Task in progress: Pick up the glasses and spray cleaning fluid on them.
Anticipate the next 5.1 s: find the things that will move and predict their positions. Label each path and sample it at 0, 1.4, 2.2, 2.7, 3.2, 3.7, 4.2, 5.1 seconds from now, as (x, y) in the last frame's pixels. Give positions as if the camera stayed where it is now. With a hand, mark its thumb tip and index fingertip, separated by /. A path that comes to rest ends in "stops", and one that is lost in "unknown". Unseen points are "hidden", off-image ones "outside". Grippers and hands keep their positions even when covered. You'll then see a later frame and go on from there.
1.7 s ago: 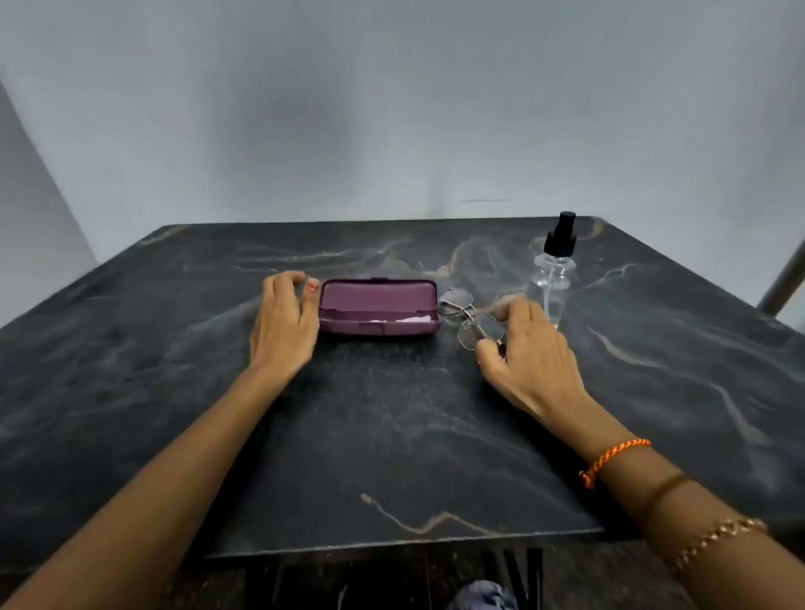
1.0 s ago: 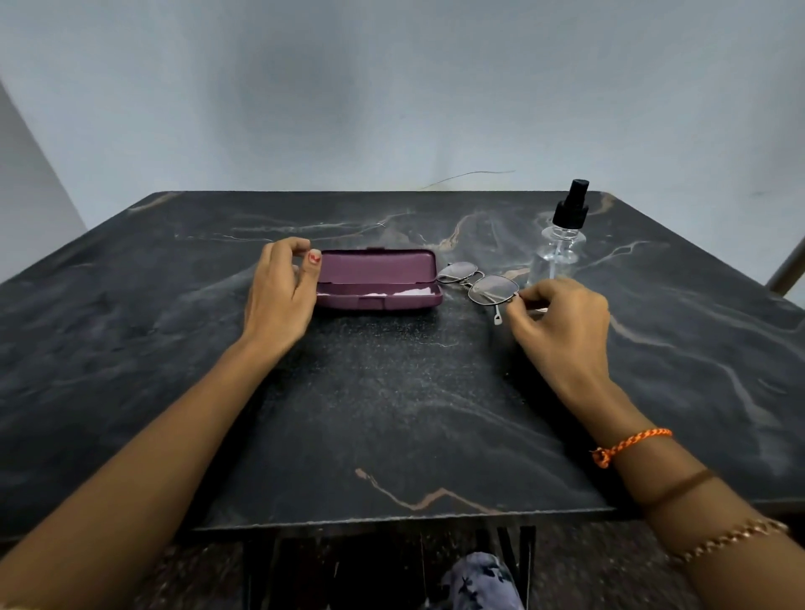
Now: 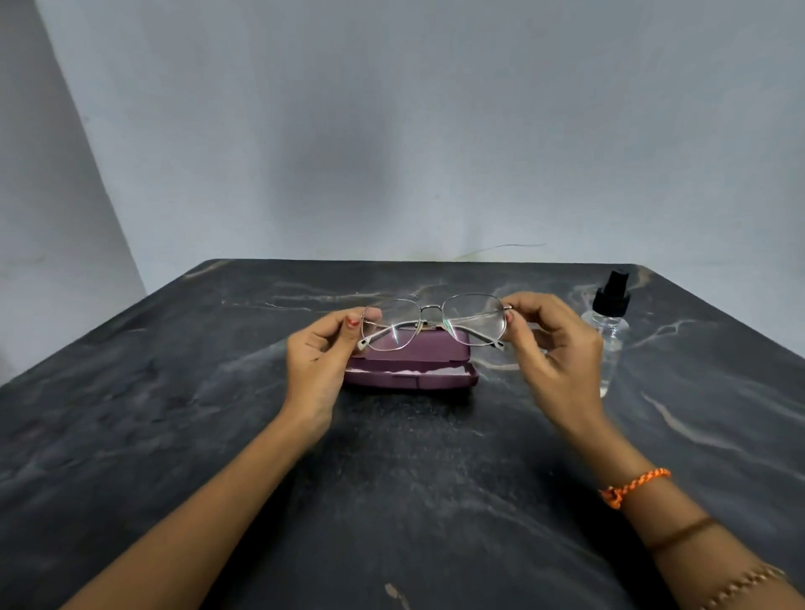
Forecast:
metal-framed glasses: (433, 319) (505, 272) (542, 230) (558, 250) (556, 262) (559, 263) (561, 265) (555, 255)
clear spray bottle with black nozzle: (604, 335) (604, 335) (604, 335) (592, 311) (584, 317) (589, 318) (589, 321) (632, 322)
left hand: (359, 313)/(377, 310) (422, 279)/(431, 254) (476, 236)/(470, 220) (495, 251)/(493, 238) (491, 256)/(490, 243) (494, 259)/(492, 246) (495, 260)/(496, 248) (489, 253)/(485, 238)
right hand: (508, 310)/(496, 300) (603, 274)/(593, 248) (557, 344)/(604, 259) (558, 332)/(598, 236) (553, 337)/(588, 246) (560, 330)/(595, 244) (567, 331)/(585, 251) (602, 322)/(659, 248)

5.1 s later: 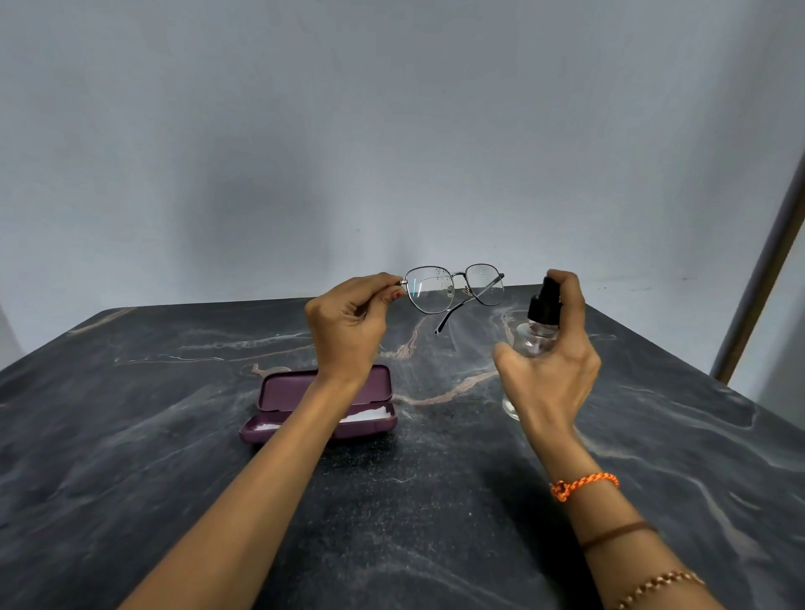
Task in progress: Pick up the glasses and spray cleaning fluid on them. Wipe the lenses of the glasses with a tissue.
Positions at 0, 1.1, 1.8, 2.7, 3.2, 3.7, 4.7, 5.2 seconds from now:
metal-framed glasses: (458, 284) (450, 277) (424, 250) (281, 269) (299, 289) (314, 295) (352, 311) (368, 315)
clear spray bottle with black nozzle: (533, 345) (516, 360) stops
white tissue: (351, 416) (351, 416) (351, 416) (351, 416) (329, 419) (338, 393) (420, 322) (423, 312)
left hand: (395, 287)/(389, 271) (383, 286)/(369, 269) (349, 267)/(324, 239) (210, 289)/(174, 265) (226, 310)/(192, 285) (238, 313)/(209, 287) (273, 324)/(271, 307) (296, 326)/(292, 313)
right hand: (508, 346)/(547, 274) (481, 352)/(531, 292) (506, 309)/(507, 279) (354, 407)/(382, 403) (360, 413)/(369, 415) (352, 375)/(362, 384) (461, 305)/(417, 313) (421, 308)/(419, 301)

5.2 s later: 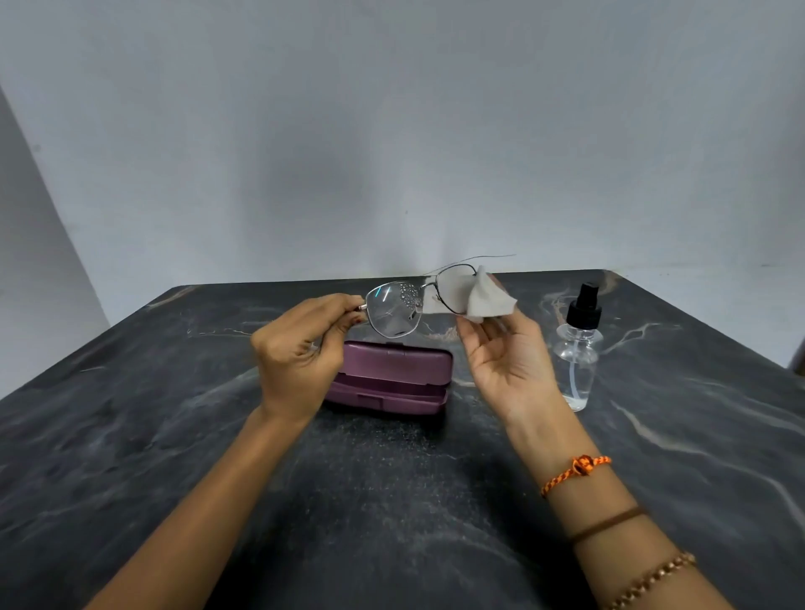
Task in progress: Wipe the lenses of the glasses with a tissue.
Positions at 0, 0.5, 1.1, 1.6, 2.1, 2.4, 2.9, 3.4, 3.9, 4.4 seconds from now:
metal-framed glasses: (428, 296) (437, 305) (441, 310) (438, 305) (436, 305) (446, 307) stops
white tissue: (474, 296) (465, 311) (476, 291) (467, 292) (469, 297) (474, 298) (488, 296) (487, 308) (476, 310) (492, 301)
left hand: (359, 304)/(355, 292) (366, 307)/(362, 296) (368, 306)/(366, 294) (364, 305)/(359, 291) (364, 305)/(362, 290) (372, 309)/(370, 293) (374, 309)/(375, 295) (375, 308)/(374, 298) (378, 314)/(382, 303) (369, 311)/(373, 298)
right hand: (478, 290)/(478, 283) (486, 284)/(477, 286) (470, 293)/(470, 290) (484, 275)/(464, 285) (476, 283)/(467, 284) (471, 290)/(475, 278) (497, 273)/(484, 284) (483, 296)/(478, 285) (467, 299)/(473, 280) (490, 284)/(487, 283)

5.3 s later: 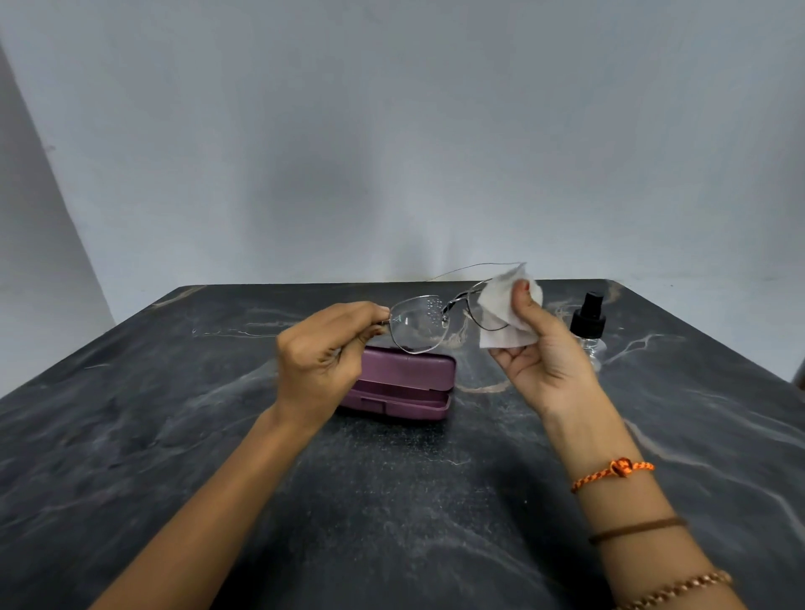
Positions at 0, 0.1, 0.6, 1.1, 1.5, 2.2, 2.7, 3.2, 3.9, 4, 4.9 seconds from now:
metal-framed glasses: (457, 311) (459, 314) (452, 314) (455, 310) (445, 305) (442, 312) (456, 322) (448, 307) (437, 305) (430, 297) (422, 283)
white tissue: (508, 308) (505, 307) (484, 322) (492, 308) (482, 312) (477, 313) (489, 304) (497, 305) (488, 311) (505, 307) (442, 317)
left hand: (380, 316)/(381, 305) (377, 322)/(383, 310) (378, 317)/(379, 307) (376, 325)/(385, 314) (360, 310)/(367, 296) (361, 309)/(371, 300) (377, 330)/(392, 321) (363, 309)/(370, 298) (357, 302)/(359, 293) (347, 298)/(350, 283) (357, 306)/(361, 295)
right hand: (508, 287)/(500, 291) (510, 284)/(502, 289) (477, 312)/(477, 296) (488, 292)/(492, 282) (481, 303)/(480, 295) (471, 301)/(470, 296) (481, 291)/(484, 290) (496, 285)/(484, 290) (481, 299)/(475, 305) (498, 291)/(496, 300) (470, 299)/(442, 293)

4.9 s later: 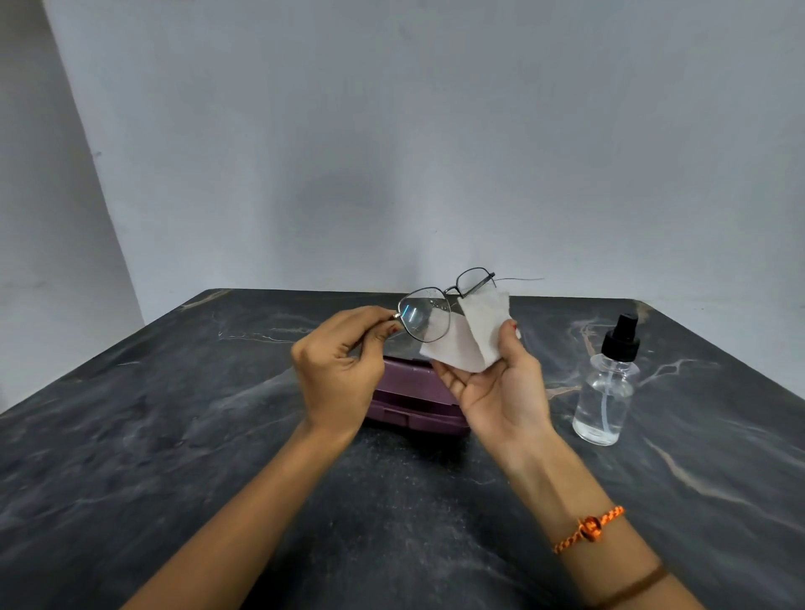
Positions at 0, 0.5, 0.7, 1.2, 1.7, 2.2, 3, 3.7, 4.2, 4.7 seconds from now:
metal-framed glasses: (452, 298) (454, 313) (456, 312) (462, 322) (484, 328) (486, 326) (498, 337) (491, 334) (481, 330) (499, 349)
white tissue: (469, 332) (466, 332) (465, 333) (467, 337) (453, 344) (475, 336) (480, 337) (485, 338) (471, 340) (473, 341)
left hand: (386, 318)/(390, 307) (391, 325)/(396, 320) (389, 323)/(397, 317) (399, 327)/(404, 324) (398, 330)/(413, 329) (407, 344)/(418, 335) (409, 348)/(423, 345) (412, 343)/(424, 340) (403, 330)/(408, 326) (418, 350)/(431, 348)
right hand: (499, 316)/(470, 308) (478, 319)/(441, 306) (472, 321)/(443, 305) (447, 335)/(445, 329) (429, 359)/(431, 320) (452, 333)/(455, 324) (458, 328)/(460, 329) (469, 319)/(465, 322) (449, 331)/(450, 325) (448, 334)/(451, 332)

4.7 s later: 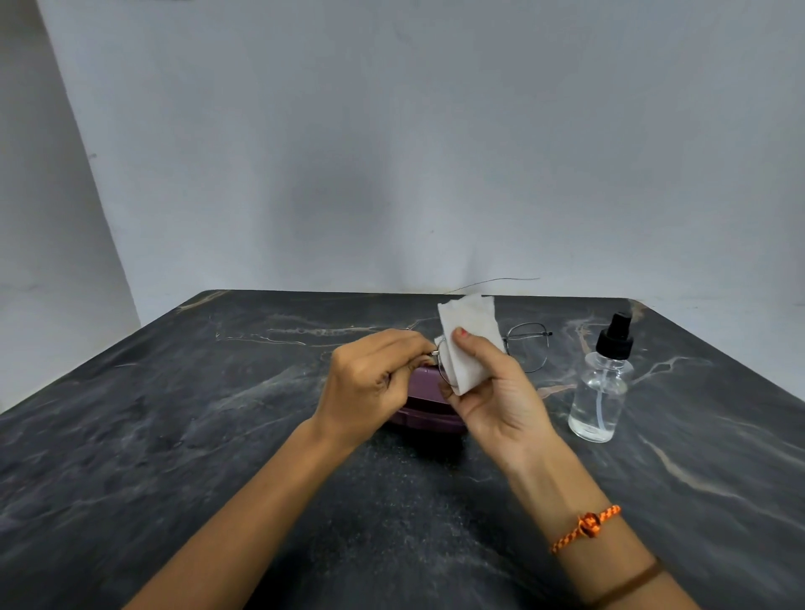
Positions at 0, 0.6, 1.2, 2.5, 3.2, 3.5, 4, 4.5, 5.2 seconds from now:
metal-framed glasses: (496, 348) (491, 337) (485, 335) (500, 346) (493, 335) (487, 328) (476, 344) (479, 331) (436, 292)
white tissue: (469, 341) (487, 341) (465, 342) (457, 344) (449, 345) (451, 344) (448, 360) (452, 349) (502, 353)
left hand: (415, 350)/(428, 348) (418, 350)/(426, 349) (403, 336)/(413, 335) (422, 349)/(427, 353) (399, 341)/(417, 336) (398, 334)/(408, 332) (397, 337)/(404, 334) (393, 331)/(402, 323) (358, 300)/(352, 279)
right hand: (445, 334)/(447, 332) (467, 321)/(465, 328) (446, 329)/(433, 325) (434, 346)/(442, 337) (436, 349)/(432, 329) (436, 346)/(428, 332) (424, 351)/(423, 352) (431, 349)/(436, 352) (506, 350)/(504, 352)

